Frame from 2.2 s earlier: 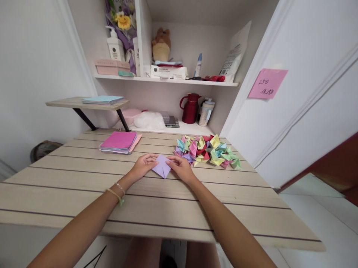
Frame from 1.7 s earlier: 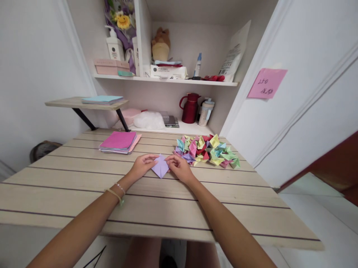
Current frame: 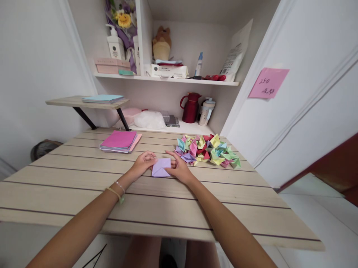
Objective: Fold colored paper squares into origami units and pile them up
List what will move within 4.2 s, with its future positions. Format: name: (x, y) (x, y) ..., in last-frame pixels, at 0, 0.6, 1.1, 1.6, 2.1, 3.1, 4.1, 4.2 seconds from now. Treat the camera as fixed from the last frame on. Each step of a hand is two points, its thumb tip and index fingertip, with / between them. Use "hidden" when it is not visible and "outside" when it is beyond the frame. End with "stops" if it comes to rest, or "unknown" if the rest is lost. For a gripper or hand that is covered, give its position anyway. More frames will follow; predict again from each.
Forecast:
lavender folded origami paper: (162, 167) (159, 172) (165, 165) (163, 171) (162, 161) (164, 161) (160, 160) (161, 161)
left hand: (157, 161)/(155, 158) (159, 161)/(155, 158) (159, 165)/(159, 163) (162, 168)/(161, 166) (160, 164)/(160, 162) (160, 164)/(160, 160) (162, 169)/(160, 156) (162, 168)/(161, 157)
right hand: (165, 170)/(165, 153) (162, 177)/(159, 168) (165, 167)/(164, 164) (164, 169)/(164, 164) (169, 160)/(174, 148) (171, 163)/(170, 161) (168, 163)/(168, 162) (168, 165)/(168, 163)

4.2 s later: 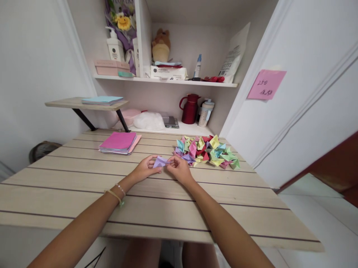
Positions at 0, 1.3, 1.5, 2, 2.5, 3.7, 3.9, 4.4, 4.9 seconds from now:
lavender folded origami paper: (161, 162) (160, 164) (162, 165) (164, 166) (166, 165) (168, 163) (166, 161) (166, 164) (170, 162)
left hand: (161, 169)/(161, 159) (159, 164)/(155, 161) (160, 167)/(157, 164) (162, 168)/(160, 167) (167, 168)/(165, 166) (167, 161)/(164, 156) (165, 163)/(160, 154) (170, 165)/(171, 165) (173, 170)/(171, 169)
right hand: (167, 166)/(168, 164) (165, 165)/(163, 162) (166, 166)/(164, 162) (167, 166)/(165, 165) (168, 166)/(165, 165) (173, 161)/(169, 155) (170, 162)/(166, 156) (172, 164)/(167, 154) (174, 161)/(169, 154)

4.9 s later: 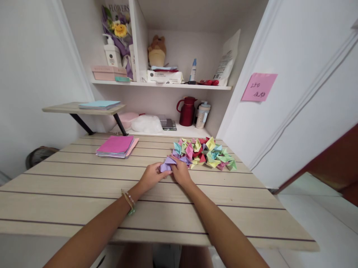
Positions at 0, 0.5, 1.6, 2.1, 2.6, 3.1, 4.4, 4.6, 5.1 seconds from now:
left hand: (170, 173)/(168, 172) (166, 167)/(161, 160) (165, 167)/(164, 161) (162, 165)/(163, 159) (165, 167)/(163, 161) (159, 161)/(157, 159) (165, 165)/(164, 161) (165, 166)/(164, 161) (160, 161)/(160, 161)
right hand: (171, 164)/(166, 156) (168, 164)/(166, 173) (167, 165)/(164, 155) (168, 163)/(164, 162) (170, 159)/(169, 157) (162, 168)/(163, 168) (168, 161)/(168, 160) (167, 163)/(167, 164) (166, 165)/(165, 161)

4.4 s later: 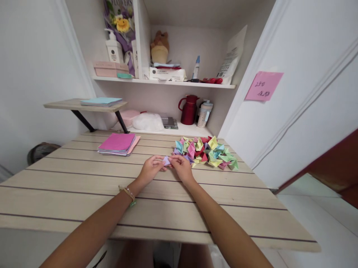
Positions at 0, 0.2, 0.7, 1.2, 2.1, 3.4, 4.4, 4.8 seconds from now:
right hand: (170, 160)/(170, 158) (169, 161)/(168, 162) (167, 163)/(166, 159) (169, 163)/(168, 158) (167, 166)/(164, 162) (167, 165)/(168, 158) (168, 166)/(167, 164) (168, 166)/(167, 168)

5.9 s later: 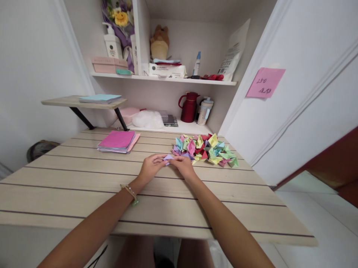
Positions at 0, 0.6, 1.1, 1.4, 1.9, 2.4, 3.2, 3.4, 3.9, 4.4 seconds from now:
lavender folded origami paper: (169, 159) (168, 157) (168, 157) (168, 159) (166, 163) (165, 162) (166, 160) (166, 160) (160, 156) (161, 158)
left hand: (167, 163)/(166, 156) (164, 160)/(166, 156) (165, 161)/(165, 155) (168, 166)/(168, 156) (165, 166)/(168, 163) (163, 161)/(165, 159) (167, 163)/(165, 157) (167, 163)/(166, 158) (162, 157)/(160, 155) (164, 160)/(161, 158)
right hand: (169, 160)/(169, 162) (169, 159)/(171, 162) (171, 158)/(170, 159) (171, 161)/(170, 163) (169, 164)/(168, 165) (169, 162)/(169, 164) (168, 162)/(166, 161) (168, 163)/(167, 162) (163, 163)/(165, 159) (164, 163)/(164, 164)

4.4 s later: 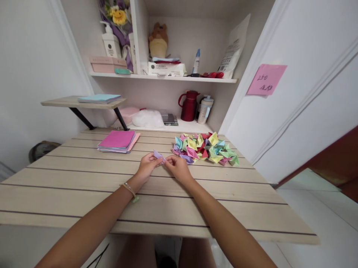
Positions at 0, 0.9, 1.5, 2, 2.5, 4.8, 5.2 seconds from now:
lavender folded origami paper: (160, 157) (191, 138) (195, 138) stops
magenta paper square: (117, 138) (117, 138) (117, 138) (122, 138) (146, 146) (163, 155) (164, 157)
lavender flat paper square: hidden hidden hidden (129, 143) (145, 149) hidden (122, 144)
left hand: (163, 159)/(161, 157) (143, 147)/(142, 140) (125, 146)/(123, 148) (126, 141)/(123, 143) (143, 147)/(139, 141) unknown
right hand: (164, 162)/(164, 163) (195, 146)/(194, 142) (199, 146)/(202, 138) (200, 144)/(204, 136) (173, 160)/(172, 146) (175, 157)/(171, 151) (176, 156)/(173, 151)

